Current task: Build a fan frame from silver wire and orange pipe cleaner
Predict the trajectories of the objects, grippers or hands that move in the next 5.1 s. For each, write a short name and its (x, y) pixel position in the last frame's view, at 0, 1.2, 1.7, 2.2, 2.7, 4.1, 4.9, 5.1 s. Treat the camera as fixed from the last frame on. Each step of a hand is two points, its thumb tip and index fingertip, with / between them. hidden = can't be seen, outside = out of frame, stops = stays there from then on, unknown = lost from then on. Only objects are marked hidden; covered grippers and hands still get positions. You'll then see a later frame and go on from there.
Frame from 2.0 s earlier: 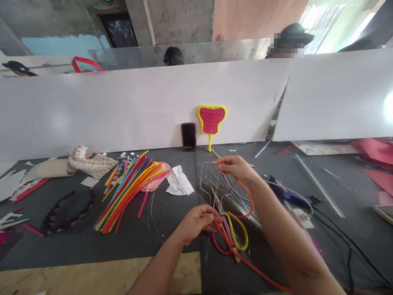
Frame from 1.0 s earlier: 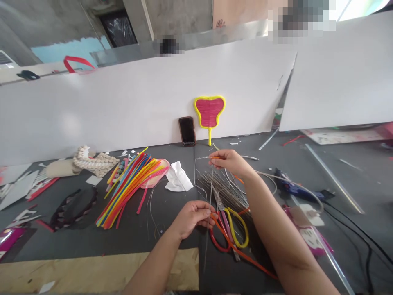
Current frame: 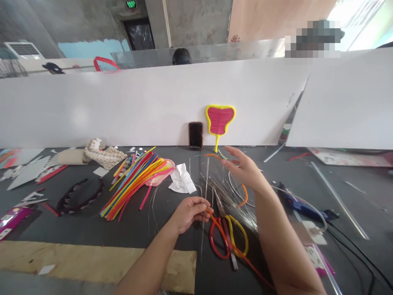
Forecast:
silver wire fan frame with orange pipe cleaners: (207, 179) (210, 182) (210, 182) (203, 178) (209, 180) (210, 181) (219, 187) (220, 187)
straight silver wires: (204, 205) (210, 214) (210, 215) (203, 208) (207, 213) (209, 213) (212, 221) (213, 220)
left hand: (208, 206)/(209, 207) (214, 209)/(215, 210) (214, 210)/(215, 211) (207, 204)/(209, 204) (212, 208)/(213, 209) (213, 208)/(214, 209) (217, 217)/(218, 219) (218, 217)/(219, 220)
right hand: (223, 162)/(223, 148) (214, 195)/(212, 185) (216, 192)/(212, 186) (218, 191)/(215, 184) (221, 188)/(217, 185) (227, 184)/(221, 188) (239, 178)/(232, 177) (241, 179)/(235, 176)

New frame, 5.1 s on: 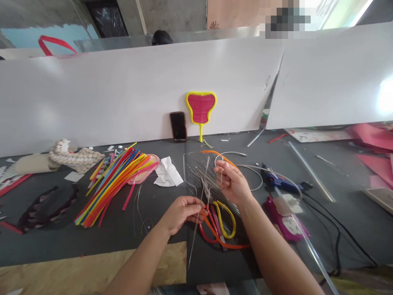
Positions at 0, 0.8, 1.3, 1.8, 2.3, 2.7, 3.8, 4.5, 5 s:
silver wire fan frame with orange pipe cleaners: (204, 175) (193, 168) (190, 168) (193, 169) (187, 173) stops
straight silver wires: (199, 210) (195, 201) (194, 199) (195, 200) (193, 208) (193, 208) (192, 210) stops
left hand: (203, 206)/(205, 208) (199, 198)/(200, 199) (197, 196)/(199, 197) (198, 199)/(190, 182) (177, 184)/(183, 184) (177, 184)/(180, 186) (171, 181)/(176, 180) (175, 183)/(175, 181) (180, 185)/(179, 178)
right hand: (223, 164)/(218, 162) (216, 168)/(214, 164) (192, 188)/(192, 194) (191, 191)/(191, 196) (186, 196)/(187, 202) (185, 196)/(187, 205) (185, 197)/(187, 205) (185, 198)/(186, 205) (183, 200)/(184, 208)

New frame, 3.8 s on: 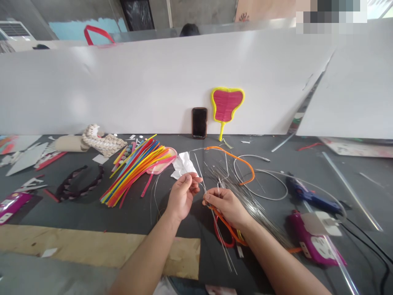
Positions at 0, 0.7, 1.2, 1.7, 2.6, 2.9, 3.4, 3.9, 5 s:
silver wire fan frame with orange pipe cleaners: (206, 171) (206, 171) (207, 172) (208, 171) (201, 177) (199, 181) (198, 183) (200, 185) (204, 186)
straight silver wires: (211, 207) (210, 206) (208, 208) (209, 206) (208, 215) (206, 218) (205, 218) (206, 216) (211, 216)
left hand: (192, 175)/(195, 175) (195, 178)/(195, 176) (200, 180)/(198, 173) (208, 187)/(208, 183) (181, 161)/(184, 157) (187, 168)/(186, 162) (190, 171)/(189, 170) (197, 174)/(195, 173) (198, 174)/(198, 168)
right hand: (204, 194)/(205, 202) (204, 194)/(204, 202) (202, 196)/(203, 204) (204, 194)/(203, 202) (204, 205)/(202, 211) (202, 208)/(201, 214) (203, 209)/(199, 205) (222, 181)/(221, 177) (205, 196)/(206, 204)

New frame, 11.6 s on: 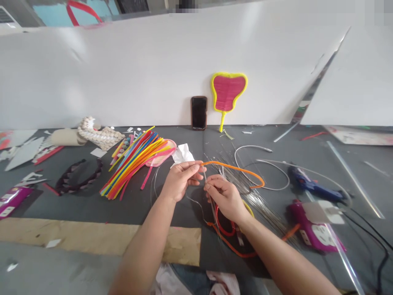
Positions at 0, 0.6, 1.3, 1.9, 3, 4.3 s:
silver wire fan frame with orange pipe cleaners: (204, 187) (208, 185) (225, 161) (220, 158) (212, 153) (217, 177)
straight silver wires: (214, 213) (217, 205) (221, 180) (215, 177) (206, 174) (208, 193)
left hand: (199, 165)/(202, 163) (201, 166)/(202, 159) (221, 184)/(228, 188) (221, 184)/(223, 183) (212, 177)/(213, 182) (207, 207)/(209, 214)
right hand: (206, 185)/(204, 192) (214, 177)/(211, 183) (228, 153)/(222, 155) (222, 146)/(219, 149) unknown

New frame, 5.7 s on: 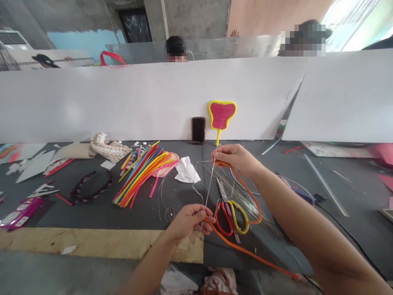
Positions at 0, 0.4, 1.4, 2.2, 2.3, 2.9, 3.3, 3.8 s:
silver wire fan frame with orange pipe cleaners: (211, 185) (215, 184) (213, 187) (214, 186) (214, 187) (210, 203) (207, 195) (209, 193)
straight silver wires: (208, 197) (210, 196) (211, 199) (211, 201) (211, 202) (211, 208) (206, 203) (208, 200)
left hand: (208, 211)/(211, 216) (210, 210)/(213, 214) (211, 211)/(213, 219) (210, 207)/(214, 213) (210, 208)/(214, 213) (195, 180)/(186, 166) (209, 176)/(208, 169) (213, 174)/(211, 164)
right hand: (213, 154)/(212, 158) (215, 154)/(217, 160) (216, 160)/(217, 164) (217, 161)/(217, 166) (217, 161)/(218, 167) (210, 173)/(211, 179) (207, 167)/(210, 175) (210, 166)/(210, 173)

